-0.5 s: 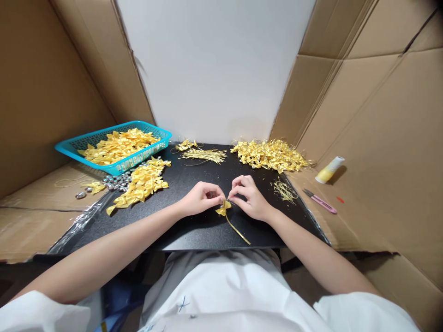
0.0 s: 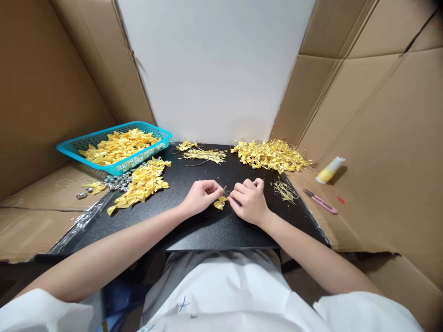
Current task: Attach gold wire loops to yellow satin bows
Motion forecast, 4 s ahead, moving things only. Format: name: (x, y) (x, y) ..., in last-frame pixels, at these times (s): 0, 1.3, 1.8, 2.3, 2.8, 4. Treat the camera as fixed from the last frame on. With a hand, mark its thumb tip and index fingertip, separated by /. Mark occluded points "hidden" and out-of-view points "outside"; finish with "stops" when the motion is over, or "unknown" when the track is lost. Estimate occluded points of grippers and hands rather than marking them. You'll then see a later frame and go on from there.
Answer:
thin gold wire: (225, 194) (239, 223) (235, 214) (224, 218) (248, 199) (252, 196)
left hand: (224, 191)/(221, 196) (229, 199)/(225, 204) (226, 190)/(223, 195) (226, 189)/(225, 192) (230, 193)/(229, 197) (225, 188)/(223, 193)
right hand: (229, 197)/(234, 201) (230, 194)/(231, 195) (242, 183)/(240, 184) (227, 198)/(226, 197) (233, 190)/(231, 194) (233, 195)/(235, 200)

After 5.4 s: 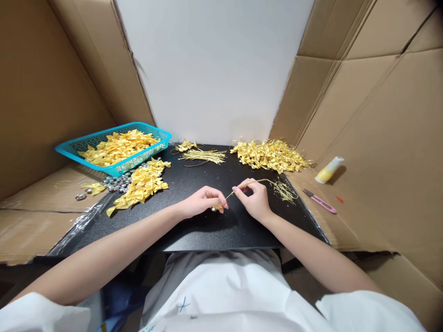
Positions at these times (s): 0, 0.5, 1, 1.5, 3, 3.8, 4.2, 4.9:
thin gold wire: (248, 184) (253, 182) (252, 183) (252, 187) (234, 221) (220, 225) (215, 223) (194, 224)
left hand: (228, 204)/(225, 210) (232, 203)/(231, 208) (231, 206)/(226, 199) (229, 198)/(223, 204) (227, 196)/(224, 201) (228, 196)/(225, 197) (229, 198)/(227, 199) (229, 199)/(225, 202)
right hand: (234, 187)/(237, 194) (231, 193)/(233, 199) (231, 192)/(234, 198) (233, 191)/(236, 198) (229, 198)/(230, 201) (229, 198)/(231, 202) (230, 197)/(231, 201) (228, 200)/(230, 206)

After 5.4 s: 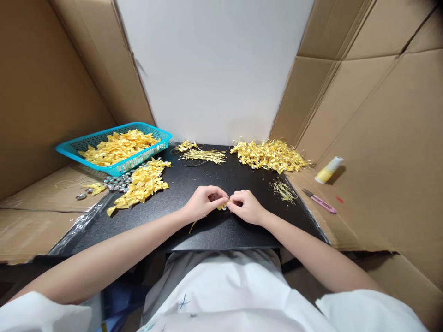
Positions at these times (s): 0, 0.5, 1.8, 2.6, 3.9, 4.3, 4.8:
yellow satin bow with silver bell: (222, 207) (224, 206) (223, 205) (224, 195) (225, 199) (226, 195) (224, 200)
thin gold wire: (193, 225) (193, 227) (226, 196) (231, 200) (233, 194) (234, 189) (229, 193)
left hand: (228, 200)/(227, 202) (227, 201)/(227, 198) (225, 197)/(224, 200) (222, 194)/(221, 198) (222, 199)/(225, 203) (222, 195)/(227, 190) (222, 196)/(228, 191)
right hand: (228, 204)/(236, 213) (229, 202)/(236, 210) (230, 206)/(239, 211) (235, 206)/(243, 212) (239, 196)/(248, 201) (240, 191)/(247, 198) (232, 197)/(238, 203)

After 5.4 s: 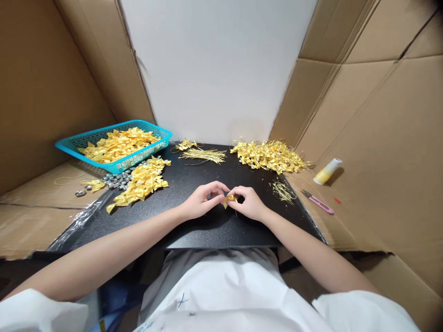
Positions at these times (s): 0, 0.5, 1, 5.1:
yellow satin bow with silver bell: (228, 200) (229, 201) (227, 202) (228, 191)
thin gold wire: (234, 208) (222, 191) (222, 194) (213, 191)
left hand: (225, 197)/(228, 193) (217, 185)/(218, 181) (223, 190)/(224, 189) unknown
right hand: (227, 202)/(227, 203) (228, 202)/(229, 203) (226, 199)/(226, 192) (229, 182)/(231, 182)

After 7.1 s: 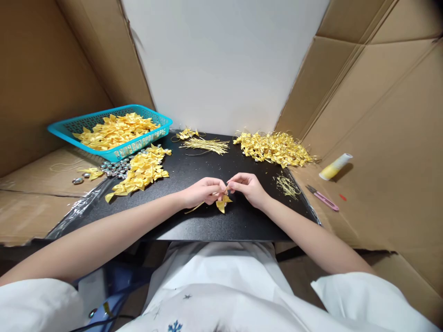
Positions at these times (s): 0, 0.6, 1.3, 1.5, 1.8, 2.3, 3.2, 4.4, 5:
yellow satin bow with silver bell: (223, 202) (222, 197) (228, 194) (225, 194) (233, 197) (237, 194) (230, 182) (215, 195) (213, 195)
thin gold wire: (195, 207) (198, 208) (223, 184) (224, 186) (225, 183) (225, 181) stops
left hand: (228, 191)/(224, 194) (227, 184)/(222, 190) (223, 183)/(221, 187) (226, 184)/(222, 188) (227, 186)/(222, 187) (224, 180)/(224, 184) (225, 178)/(223, 181) (228, 183)/(223, 183) (228, 187)/(224, 190)

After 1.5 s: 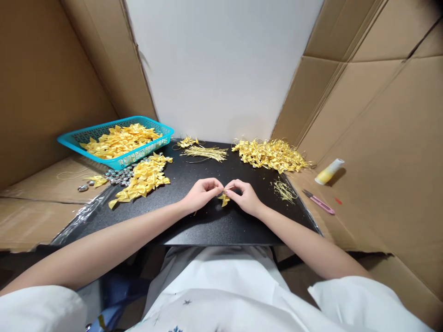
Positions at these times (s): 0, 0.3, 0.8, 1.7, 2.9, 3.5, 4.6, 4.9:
yellow satin bow with silver bell: (224, 199) (232, 202) (236, 199) (229, 188) (214, 200) (212, 200) (209, 201) hidden
left hand: (225, 190)/(221, 193) (226, 191)/(222, 193) (223, 186)/(223, 189) (224, 184)/(222, 187) (227, 188)/(222, 188) (227, 192)/(223, 195) (226, 194)/(221, 196) (227, 199)/(223, 199)

